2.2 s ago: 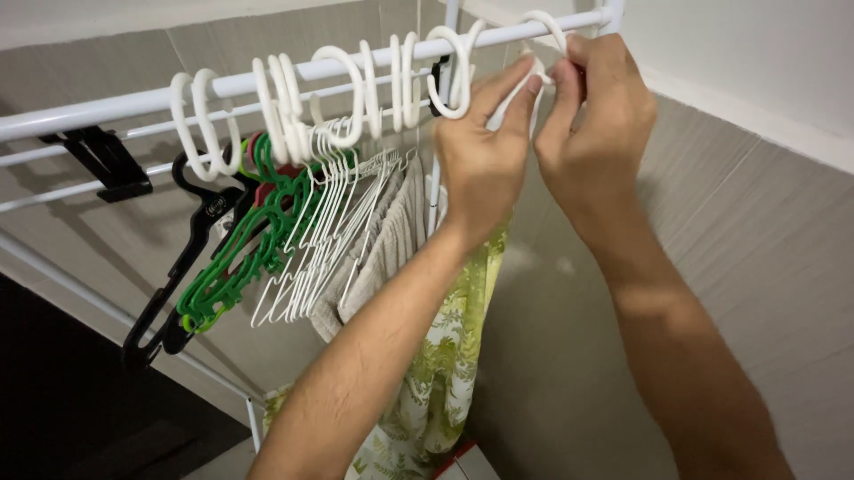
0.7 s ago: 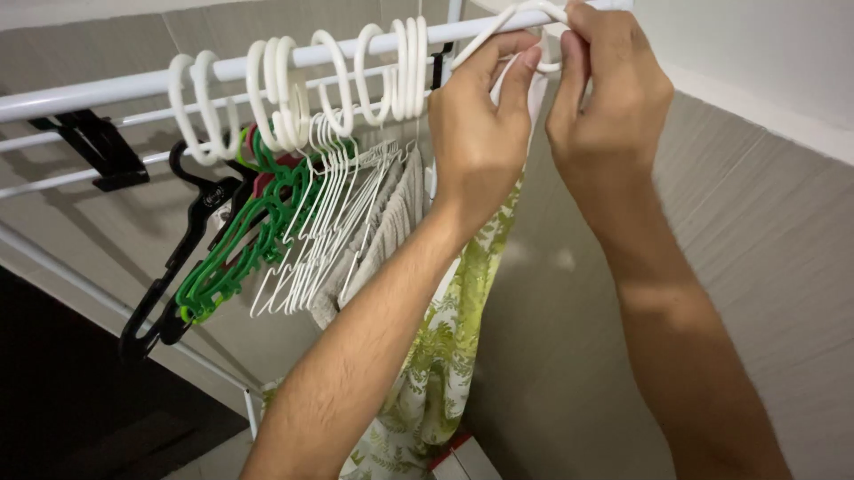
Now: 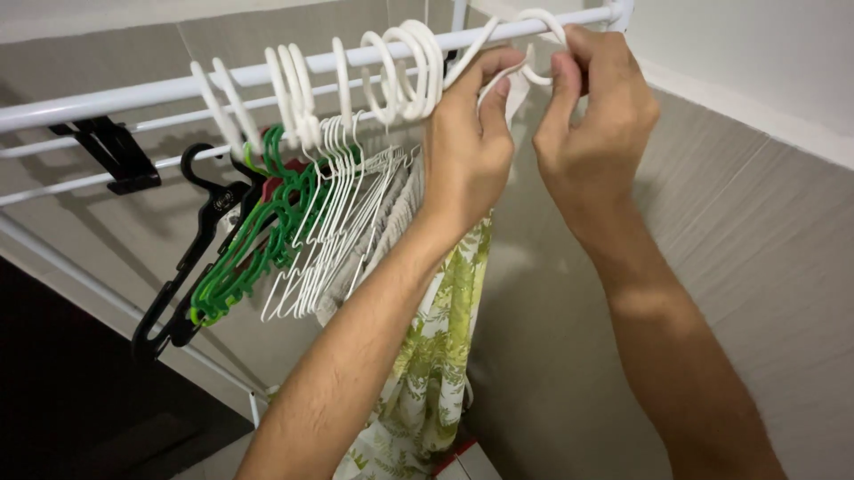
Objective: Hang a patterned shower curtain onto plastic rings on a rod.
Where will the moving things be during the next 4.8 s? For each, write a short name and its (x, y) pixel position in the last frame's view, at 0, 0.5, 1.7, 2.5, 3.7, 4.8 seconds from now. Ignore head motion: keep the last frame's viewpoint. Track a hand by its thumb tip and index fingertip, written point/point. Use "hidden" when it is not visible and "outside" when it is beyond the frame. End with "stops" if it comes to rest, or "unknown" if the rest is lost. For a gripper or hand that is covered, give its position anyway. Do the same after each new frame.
green leaf-patterned shower curtain: (434, 340) (439, 332) (452, 287) (430, 300) (444, 321) (443, 320)
white plastic curtain ring: (542, 47) (541, 44) (591, 20) (623, 29) stops
white plastic curtain ring: (471, 51) (471, 51) (471, 51) (471, 51) (543, 55) (533, 50)
left hand: (499, 82)/(514, 56) (519, 76)/(533, 52) (484, 139)/(478, 144) (485, 134)/(490, 132) (526, 97)/(525, 95) (530, 74)/(546, 64)
right hand: (573, 58)/(569, 46) (567, 51)/(567, 33) (561, 86)/(552, 64) (519, 125)/(506, 82) (578, 61)/(564, 35) (556, 67)/(555, 28)

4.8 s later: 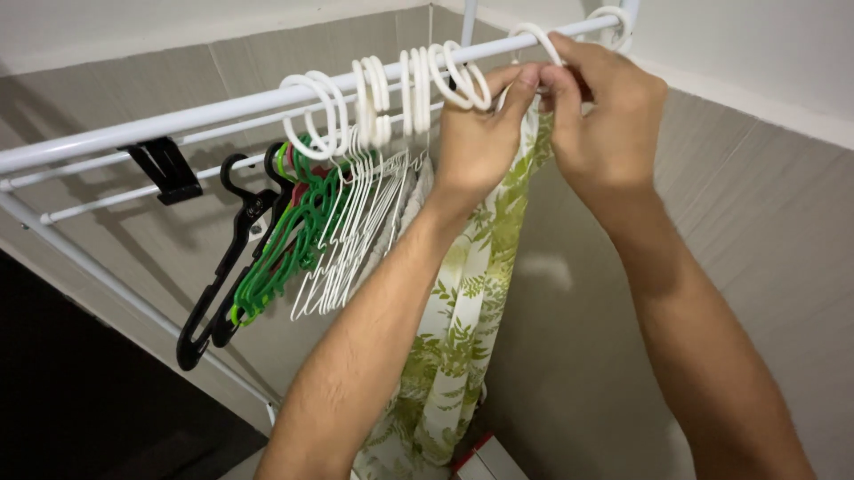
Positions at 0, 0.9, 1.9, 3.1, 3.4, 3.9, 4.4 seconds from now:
green leaf-patterned shower curtain: (460, 307) (451, 298) (436, 300) (451, 312) (452, 310) (447, 309) (445, 305)
white plastic curtain ring: (536, 53) (572, 51) (596, 39) stops
white plastic curtain ring: hidden (482, 80) (482, 80) (529, 63) stops
left hand: (532, 75)/(546, 66) (464, 191)/(466, 192) (476, 147)/(474, 130) (497, 97)/(506, 89) (504, 109)/(505, 88) (508, 88)/(516, 70) (489, 89)/(499, 65)
right hand: (556, 68)/(553, 33) (535, 108)/(537, 105) (503, 112)/(494, 99) (539, 70)/(541, 92) (538, 69)/(548, 91) (543, 57)/(546, 83) (542, 56)/(544, 86)

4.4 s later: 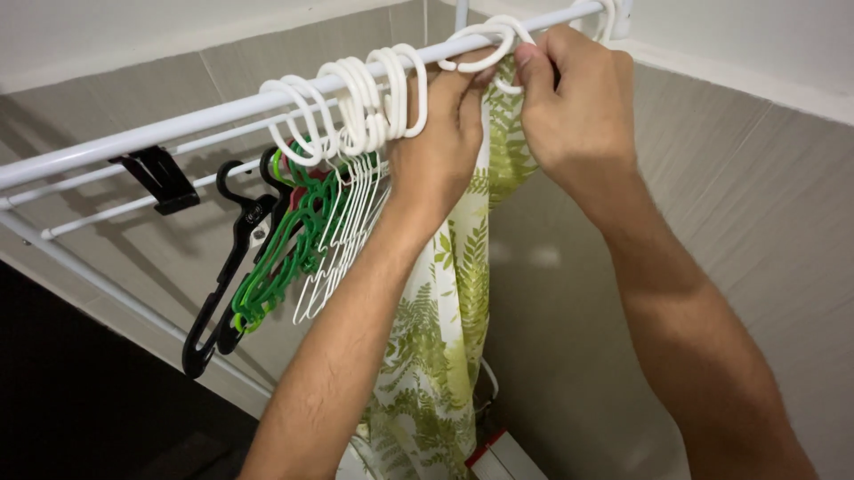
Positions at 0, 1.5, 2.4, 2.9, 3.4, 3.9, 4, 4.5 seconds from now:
green leaf-patterned shower curtain: (440, 307) (434, 307) (441, 298) (440, 296) (437, 295) (429, 279) (429, 276) (444, 281)
white plastic curtain ring: (508, 55) (496, 56) (521, 38) stops
white plastic curtain ring: (476, 47) (476, 47) (443, 74) (508, 61) (479, 55) (464, 43) (466, 42) (451, 98)
left hand: (475, 83)/(484, 58) (475, 133)/(468, 92) (460, 145)/(467, 140) (456, 149)/(451, 142) (453, 148)/(451, 134) (452, 50)/outside (457, 36)/(470, 25) (443, 91)/(448, 76)
right hand: (528, 47)/(532, 77) (512, 63)/(516, 85) (446, 106)/(436, 103) (498, 92)/(501, 84) (478, 85)/(463, 88) (478, 53)/(462, 87) (472, 50)/(458, 75) (454, 106)/(465, 120)

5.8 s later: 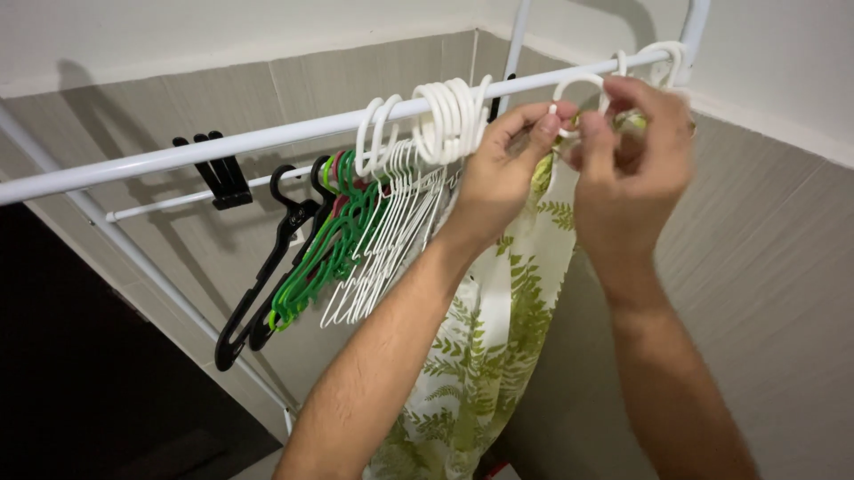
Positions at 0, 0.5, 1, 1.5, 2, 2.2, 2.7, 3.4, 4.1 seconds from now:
green leaf-patterned shower curtain: (496, 313) (493, 299) (489, 290) (484, 293) (485, 296) (478, 297) (483, 295) (485, 297) (496, 288)
white plastic curtain ring: (580, 104) (570, 80) (535, 57) (542, 75) (565, 94) (573, 94) (585, 94) (603, 85) (591, 88)
left hand: (553, 123)/(574, 111) (542, 92)/(560, 81) (527, 68)/(542, 60) (526, 90)/(535, 71) (502, 190)/(514, 156) (505, 184)/(504, 148) (522, 147)/(519, 122) (525, 181)/(525, 185) (525, 117)/(530, 110)
right hand: (596, 114)/(608, 85) (563, 39)/(564, 41) (547, 13)/(545, 23) (555, 42)/(557, 57) (568, 116)/(610, 89) (573, 113)/(604, 91) (578, 113)/(620, 62) (586, 104)/(597, 101) (586, 114)/(583, 111)

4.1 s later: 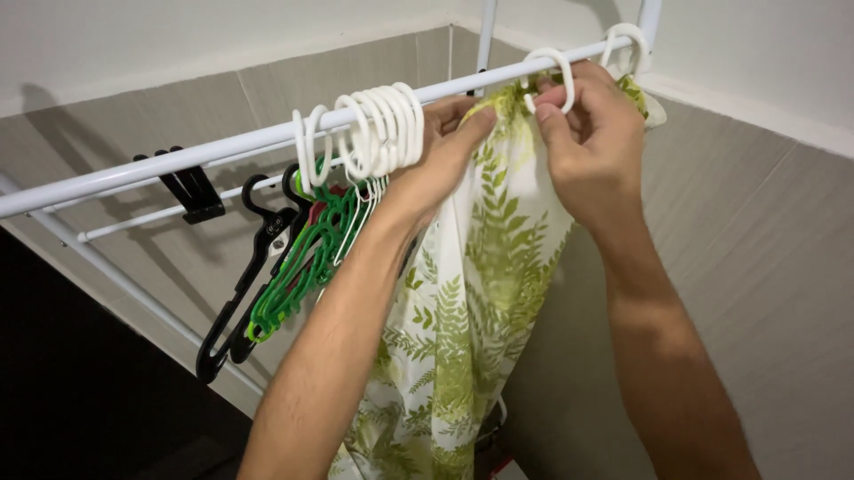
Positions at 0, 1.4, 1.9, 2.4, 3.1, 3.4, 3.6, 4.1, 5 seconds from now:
green leaf-patterned shower curtain: (474, 287) (471, 298) (463, 295) (466, 296) (459, 296) (446, 312) (447, 307) (463, 294) (462, 295)
white plastic curtain ring: (548, 83) (536, 83) (527, 86) (533, 80) (512, 82) (494, 88) stops
white plastic curtain ring: hidden hidden hidden hidden hidden hidden hidden (427, 113) (491, 97)
left hand: (490, 114)/(497, 107) (517, 104)/(527, 91) (501, 106)/(509, 96) (506, 94)/(517, 84) (500, 115)/(509, 99) (474, 160)/(463, 144) (462, 191)/(460, 187) (446, 205)/(450, 213) (466, 156)/(460, 151)
right hand: (546, 108)/(543, 106) (546, 99)/(543, 92) (525, 111)/(554, 79) (549, 101)/(550, 69) (516, 111)/(542, 89) (480, 144)/(471, 125) (466, 144)/(457, 129) (555, 114)/(547, 111) (498, 124)/(500, 124)

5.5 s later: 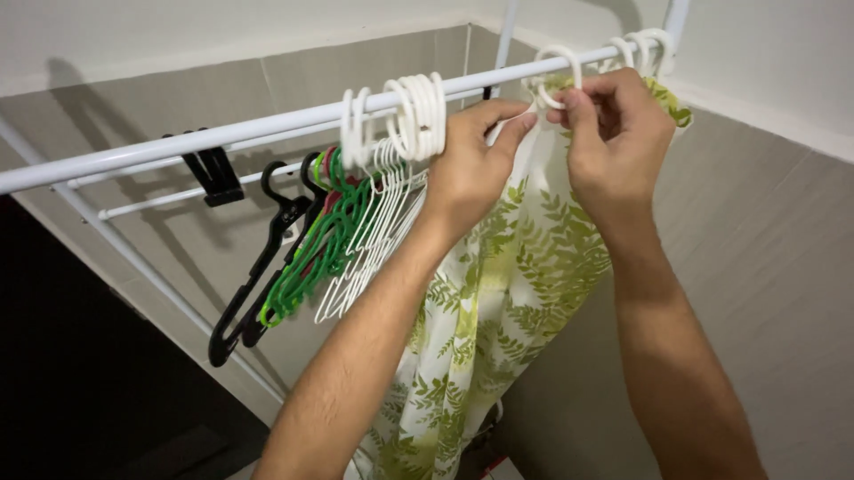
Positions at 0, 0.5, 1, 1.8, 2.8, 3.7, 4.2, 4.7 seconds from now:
green leaf-patterned shower curtain: (496, 280) (499, 282) (499, 282) (491, 285) (484, 289) (472, 292) (485, 283) (497, 285)
white plastic curtain ring: (558, 77) (544, 79) (538, 79) (527, 79) (533, 79) (561, 73) stops
white plastic curtain ring: hidden hidden hidden hidden (418, 111) (483, 97) (516, 92) (512, 93)
left hand: (530, 118)/(532, 113) (509, 114)/(524, 96) (511, 121)/(520, 108) (518, 92)/(529, 85) (493, 169)/(478, 133) (418, 176)/(442, 163) (461, 176)/(452, 147) (482, 135)/(475, 122)
right hand: (575, 91)/(573, 93) (579, 79)/(572, 76) (571, 69)/(561, 58) (547, 74)/(547, 59) (546, 95)/(551, 100) (489, 122)/(483, 130) (542, 100)/(526, 70) (544, 103)/(523, 59)

